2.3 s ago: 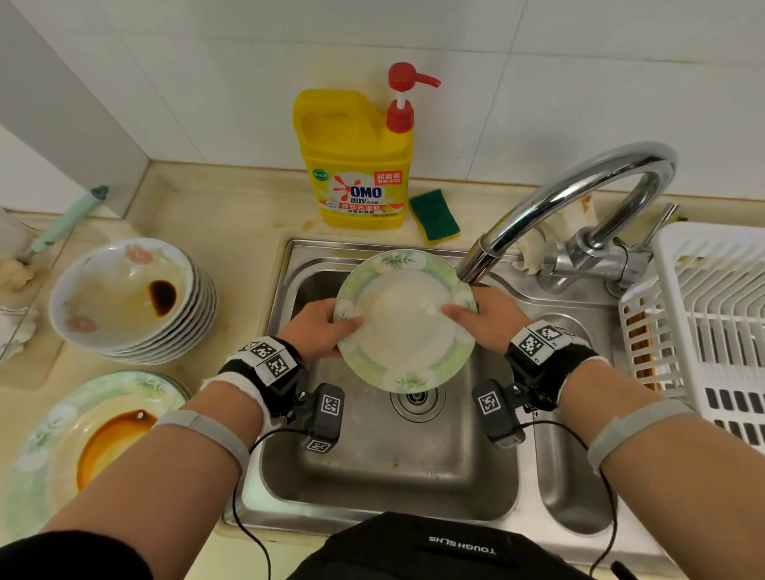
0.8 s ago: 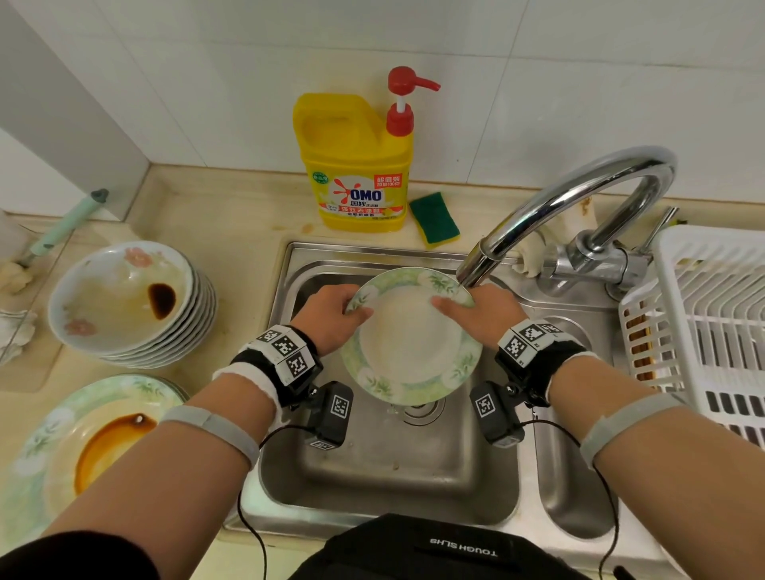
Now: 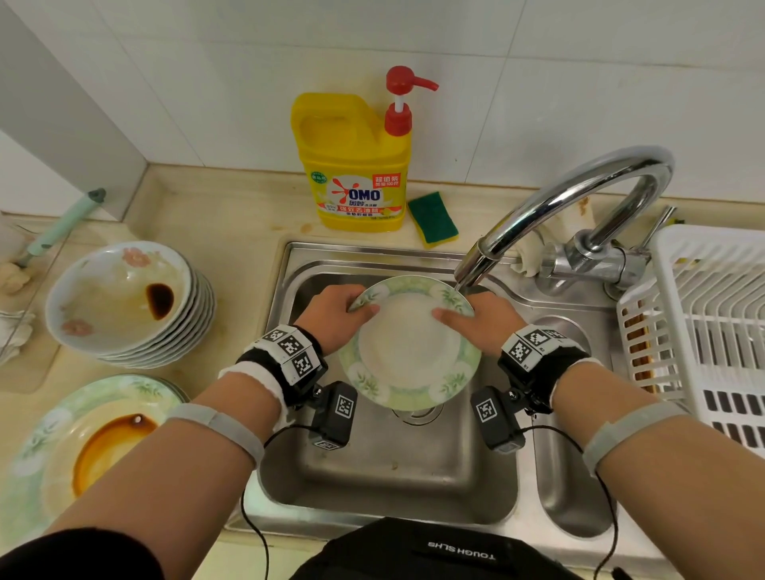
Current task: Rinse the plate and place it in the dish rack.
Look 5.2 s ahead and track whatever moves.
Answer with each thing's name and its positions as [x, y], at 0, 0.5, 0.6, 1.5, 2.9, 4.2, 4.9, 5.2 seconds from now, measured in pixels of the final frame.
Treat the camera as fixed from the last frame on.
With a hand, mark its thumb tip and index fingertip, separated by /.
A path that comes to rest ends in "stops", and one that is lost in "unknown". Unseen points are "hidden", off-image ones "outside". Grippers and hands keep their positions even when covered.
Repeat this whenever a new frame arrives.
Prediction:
white plate with green floral rim: [409, 342] [407, 324] [409, 326] [415, 333] [419, 327] [434, 335] [440, 347] [423, 349]
left hand: [377, 306]/[370, 315] [367, 340]/[367, 329] [367, 339]/[368, 326] [370, 325]/[371, 318] [371, 332]/[376, 321] [385, 339]/[388, 329] [389, 337]/[388, 355] [373, 337]/[372, 342]
right hand: [434, 308]/[448, 321] [447, 322]/[445, 322] [450, 328]/[447, 326] [440, 301]/[463, 324] [451, 313]/[461, 325] [471, 305]/[474, 315] [491, 301]/[488, 329] [479, 318]/[473, 331]

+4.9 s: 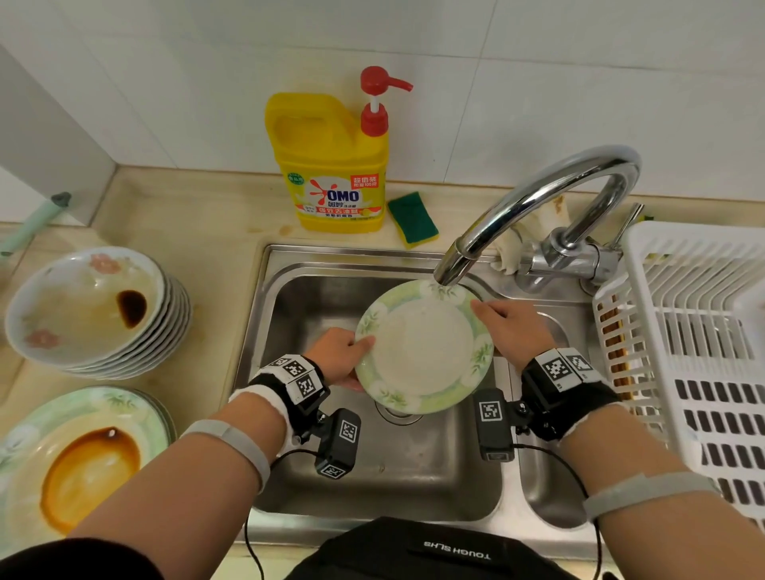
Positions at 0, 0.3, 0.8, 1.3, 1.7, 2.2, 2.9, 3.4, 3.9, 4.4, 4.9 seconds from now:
white plate with green floral rim: [423, 347] [406, 349] [372, 326] [380, 301] [412, 309] [403, 340] [392, 312] [392, 329] [412, 321] [415, 316] [415, 314]
left hand: [372, 338]/[372, 356] [355, 338]/[355, 344] [319, 304]/[322, 302] [321, 300]/[329, 293] [365, 338]/[360, 325] [352, 343]/[351, 333] [334, 312]/[327, 320] [333, 340]/[331, 322] [365, 319]/[357, 297] [379, 327]/[361, 307] [377, 329]/[360, 310]
right hand: [471, 299]/[470, 327] [460, 317]/[454, 330] [433, 331]/[418, 325] [441, 297]/[431, 282] [462, 275]/[450, 267] [458, 330]/[445, 326] [454, 293]/[440, 314] [450, 324]/[446, 307] [453, 299]/[455, 280] [406, 337]/[466, 269] [435, 282]/[461, 263]

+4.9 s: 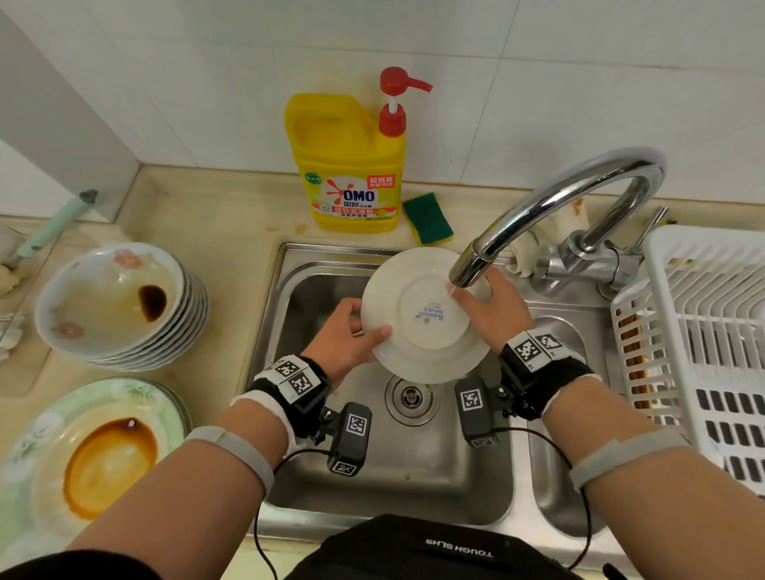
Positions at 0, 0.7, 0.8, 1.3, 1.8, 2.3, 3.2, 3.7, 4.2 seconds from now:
white plate with green floral rim: [428, 315] [438, 314] [434, 314] [432, 316] [426, 319] [428, 318] [420, 336] [420, 347] [405, 332]
left hand: [390, 329]/[373, 310] [406, 332]/[386, 316] [400, 331]/[382, 315] [397, 330]/[380, 317] [390, 329]/[376, 317] [393, 334]/[378, 321] [388, 314]/[390, 305] [395, 320]/[396, 312] [370, 313]/[382, 307]
right hand: [449, 284]/[475, 265] [430, 285]/[484, 267] [445, 277]/[480, 263] [416, 324]/[473, 268] [442, 313]/[462, 271] [453, 284]/[468, 263] [432, 297]/[461, 277] [435, 286]/[446, 279] [448, 285]/[454, 286]

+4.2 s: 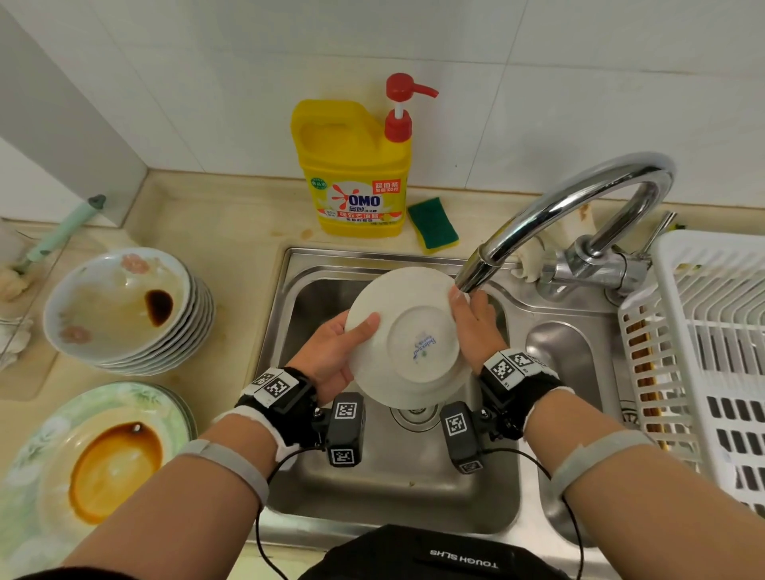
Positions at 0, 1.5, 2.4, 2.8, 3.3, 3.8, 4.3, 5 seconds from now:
white plate with green floral rim: [410, 337] [413, 347] [408, 332] [402, 329] [406, 323] [403, 317] [430, 303] [467, 322]
left hand: [376, 319]/[387, 312] [391, 317]/[392, 313] [376, 311]/[379, 306] [370, 309]/[375, 303] [375, 300]/[371, 299] [352, 301]/[363, 304] [380, 297]/[378, 289] [423, 298]/[425, 303]
right hand: [454, 290]/[459, 291] [433, 279]/[437, 303] [445, 274]/[444, 291] [442, 283]/[451, 287] [442, 272]/[438, 283] [440, 279]/[439, 272] [477, 280]/[466, 270] [528, 308]/[517, 295]

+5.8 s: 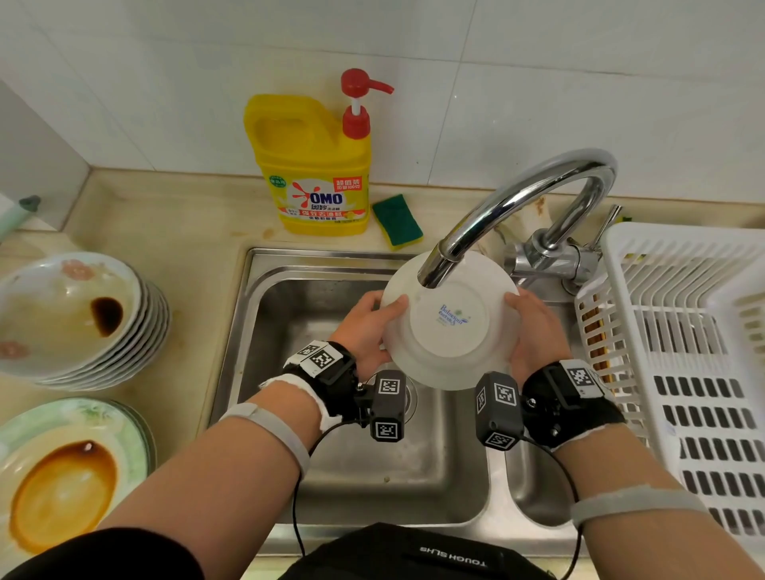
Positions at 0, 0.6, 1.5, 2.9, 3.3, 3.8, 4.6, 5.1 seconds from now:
white plate with green floral rim: [451, 318] [395, 334] [393, 308] [393, 307] [383, 309] [381, 317] [412, 312] [400, 289]
left hand: [403, 300]/[402, 304] [348, 294]/[352, 316] [353, 289]/[354, 291] [349, 333]/[349, 299] [335, 314]/[347, 286] [324, 293]/[339, 297] [364, 343]/[369, 325] [346, 319]/[343, 303]
right hand: [504, 296]/[501, 284] [444, 311]/[434, 305] [455, 272]/[440, 290] [449, 319]/[440, 267] [435, 329]/[427, 291] [440, 335]/[428, 317] [463, 278]/[448, 270] [463, 293]/[448, 274]

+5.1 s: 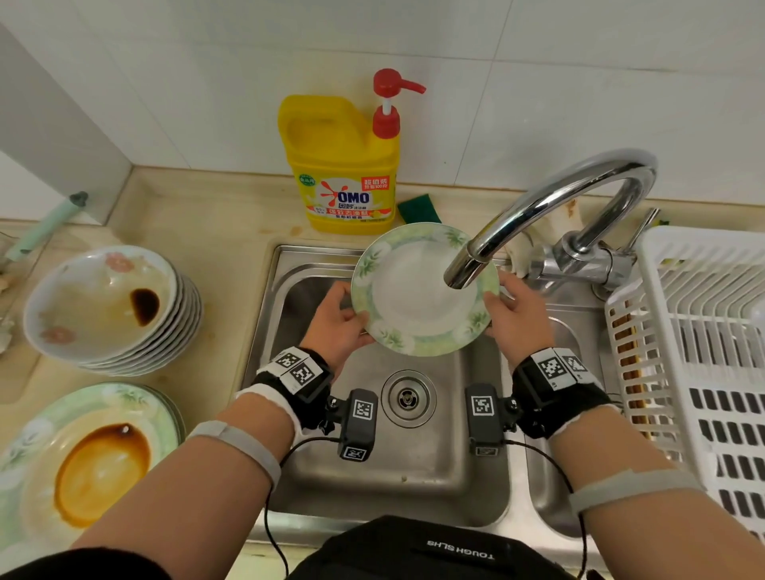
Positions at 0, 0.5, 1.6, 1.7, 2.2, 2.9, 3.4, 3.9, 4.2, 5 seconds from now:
white plate with green floral rim: [424, 289] [393, 288] [409, 291] [397, 292] [401, 333] [348, 331] [484, 319] outside outside outside
left hand: [369, 317]/[367, 301] [332, 284]/[340, 272] [350, 299]/[349, 285] [339, 295]/[340, 278] [356, 338]/[349, 300] [261, 355]/[254, 354] [380, 347]/[371, 355] [708, 426]/[734, 398] [721, 433]/[728, 378] [699, 401]/[697, 344]
right hand: [488, 295]/[474, 275] [454, 304]/[443, 294] [468, 292]/[454, 291] [456, 297]/[444, 291] [461, 348]/[450, 337] [428, 327]/[425, 338] [595, 321]/[572, 316] outside outside outside

